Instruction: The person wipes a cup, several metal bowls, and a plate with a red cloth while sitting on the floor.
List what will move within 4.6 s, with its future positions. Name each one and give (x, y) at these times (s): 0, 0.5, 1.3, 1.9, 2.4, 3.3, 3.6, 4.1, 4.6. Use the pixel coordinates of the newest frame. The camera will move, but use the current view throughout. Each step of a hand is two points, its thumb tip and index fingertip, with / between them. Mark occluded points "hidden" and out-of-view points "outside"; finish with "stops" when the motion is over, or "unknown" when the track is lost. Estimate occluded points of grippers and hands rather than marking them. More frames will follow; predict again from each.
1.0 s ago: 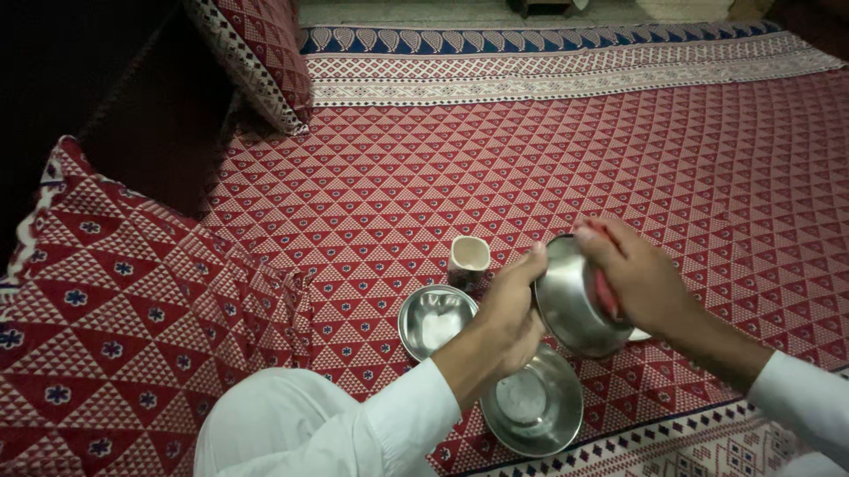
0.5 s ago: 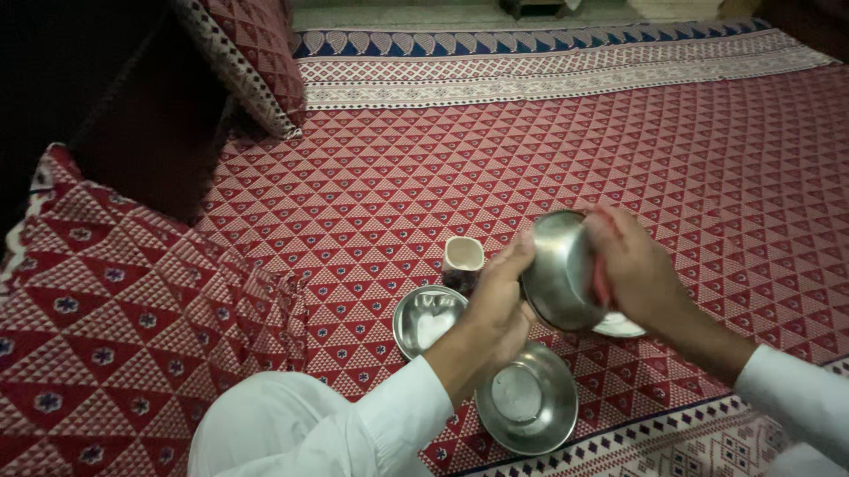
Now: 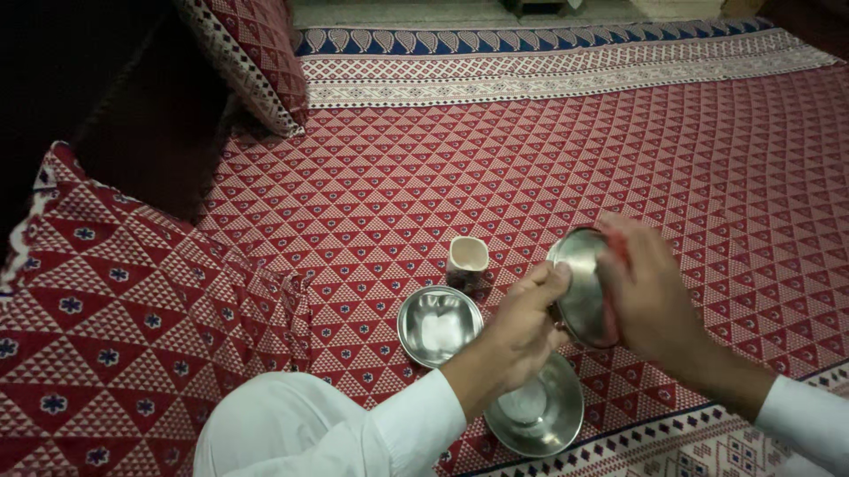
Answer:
small steel bowl: (585, 288) (575, 269) (572, 287) (578, 288) (585, 294) (584, 304) stops
red cloth: (616, 272) (617, 275) (606, 289) (626, 308) (566, 290) (566, 253) (577, 281) (573, 307) (574, 288)
left hand: (558, 266)/(579, 266) (525, 244)/(554, 244) (529, 250)/(563, 253) (547, 273)/(570, 275) (560, 270)/(571, 259) (548, 257)/(558, 256) (552, 257)/(569, 259) (548, 259)/(556, 265) (555, 263)/(561, 264)
right hand: (595, 272)/(598, 235) (625, 216)/(607, 230) (598, 230)/(592, 242) (595, 240)/(598, 268) (564, 290)/(573, 259) (558, 296)/(556, 253) (573, 282)/(575, 244) (566, 289)/(571, 270) (574, 282)/(579, 264)

